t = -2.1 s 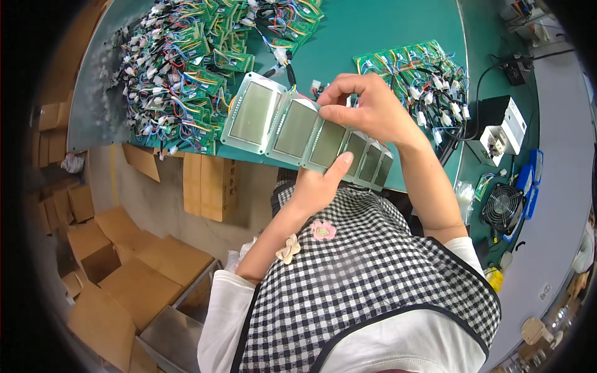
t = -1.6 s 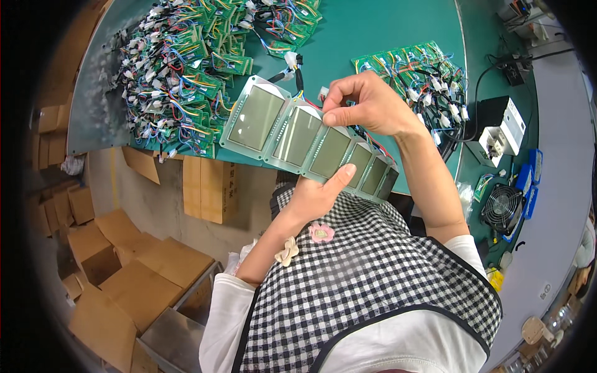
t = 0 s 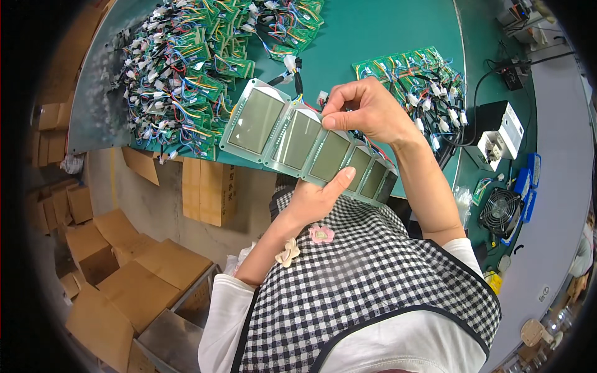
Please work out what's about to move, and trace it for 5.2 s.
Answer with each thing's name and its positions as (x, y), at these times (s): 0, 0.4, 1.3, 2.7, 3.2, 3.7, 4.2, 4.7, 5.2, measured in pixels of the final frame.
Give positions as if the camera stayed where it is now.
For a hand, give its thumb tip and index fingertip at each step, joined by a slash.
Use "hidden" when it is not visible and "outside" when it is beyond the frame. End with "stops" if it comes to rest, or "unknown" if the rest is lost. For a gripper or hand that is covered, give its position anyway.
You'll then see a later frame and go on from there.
green circuit board strip with LCD screens and wires: (315, 147) (315, 147) (306, 145) (299, 152) (276, 132) (371, 115) (320, 116) (318, 102) (321, 89)
right hand: (323, 125)/(328, 121) (322, 124)/(327, 121) (294, 146)/(322, 123) (256, 148)/(246, 130) (361, 159)/(365, 153) (398, 130)/(396, 98) (378, 105)/(380, 97) (356, 92)/(373, 83) (364, 82)/(377, 71)

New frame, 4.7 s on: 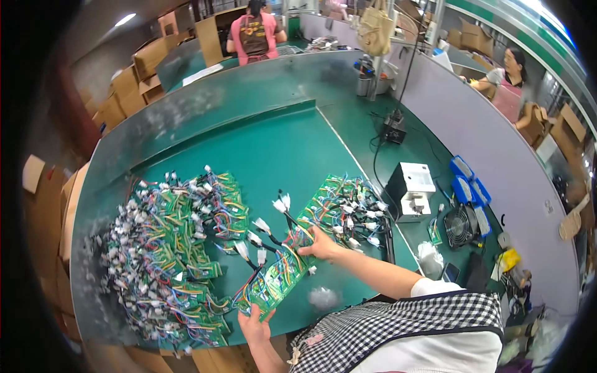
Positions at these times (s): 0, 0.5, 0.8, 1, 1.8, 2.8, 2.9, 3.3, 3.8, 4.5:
green circuit board strip with LCD screens and wires: (278, 272) (273, 264) (280, 264) (279, 270) (287, 237) (238, 253) (235, 252) stops
green circuit board strip with LCD screens and wires: (324, 200) (324, 200) (324, 200) (324, 200) (324, 200) (324, 200) (324, 200) (322, 217) (311, 197) (348, 255)
left hand: (254, 302)/(248, 294) (253, 290)/(243, 285) (256, 284)/(248, 278) (261, 285)/(252, 278) (257, 273)/(250, 269) (241, 264)/(236, 264) (239, 257)/(226, 251) (242, 249)/(231, 237) (256, 254)/(242, 245) (263, 250)/(293, 234)
right hand: (298, 251)/(305, 236) (299, 241)/(302, 228) (294, 250)/(293, 238) (295, 257)/(299, 245) (279, 250)/(278, 229) (244, 260)/(230, 234) (245, 260)/(230, 234) (329, 183)/(336, 171) (323, 170)/(326, 162) (391, 273)/(407, 269)

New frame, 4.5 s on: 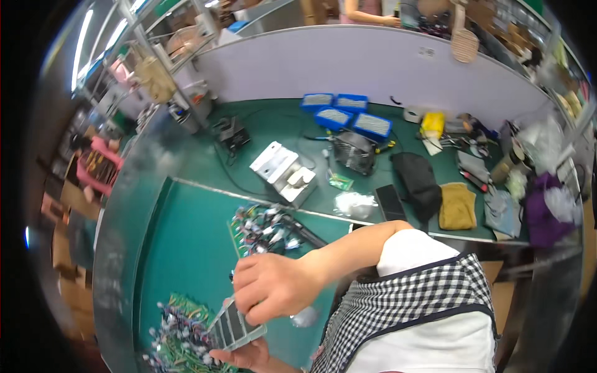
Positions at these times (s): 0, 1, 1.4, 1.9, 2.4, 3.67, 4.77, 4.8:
green circuit board strip with LCD screens and wires: (235, 322) (255, 351) (258, 350) (258, 351) (258, 355) (256, 360) (249, 368) (250, 368)
left hand: (213, 346)/(218, 318) (275, 342)/(254, 333) (278, 340)/(257, 334) (276, 338)/(254, 334) (274, 338)/(251, 337) (253, 363)/(246, 346) (250, 371)/(240, 363) (250, 371)/(241, 363)
right hand: (262, 321)/(265, 314) (261, 330)/(233, 327) (261, 336)/(245, 337) (255, 341)/(236, 338) (257, 349)/(251, 349) (266, 347)/(261, 339) (304, 308)/(301, 303) (302, 308)/(300, 301)

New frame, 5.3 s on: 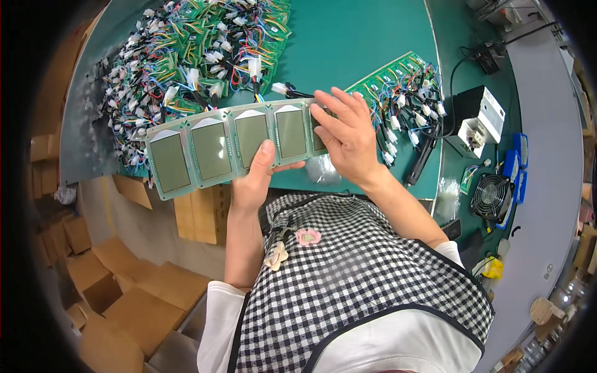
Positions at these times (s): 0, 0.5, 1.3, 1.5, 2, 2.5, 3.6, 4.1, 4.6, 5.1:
green circuit board strip with LCD screens and wires: (269, 136) (244, 123) (252, 128) (250, 132) (242, 138) (255, 135) (290, 150) (291, 146) (292, 140) (293, 145)
left hand: (268, 139)/(272, 114) (237, 129)/(248, 109) (247, 136)/(255, 112) (246, 138)/(251, 113) (231, 143)/(242, 119) (255, 141)/(258, 120) (315, 161)/(305, 130) (317, 159)/(308, 132) (314, 160)/(314, 146) (317, 153)/(316, 136)
right hand: (321, 129)/(314, 108) (332, 159)/(336, 155) (334, 116)/(331, 102) (330, 115)/(325, 94) (342, 127)/(347, 125) (347, 144)/(354, 138) (267, 151)/(255, 129) (259, 178)/(276, 158) (281, 171)/(286, 153) (278, 138)/(287, 126)

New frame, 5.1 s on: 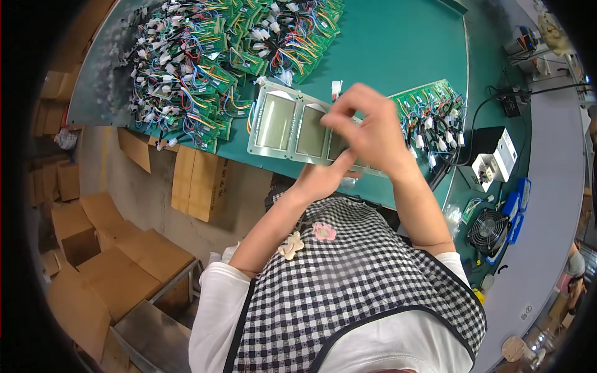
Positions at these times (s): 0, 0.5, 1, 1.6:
green circuit board strip with LCD screens and wires: (334, 138) (343, 149) (343, 151) (338, 149)
left hand: (354, 151)/(354, 135) (360, 164)/(364, 150) (361, 165)/(365, 151) (358, 163)/(360, 147)
right hand: (326, 127)/(336, 118) (337, 121)/(343, 116) (336, 121)/(342, 117) (322, 132)/(340, 122)

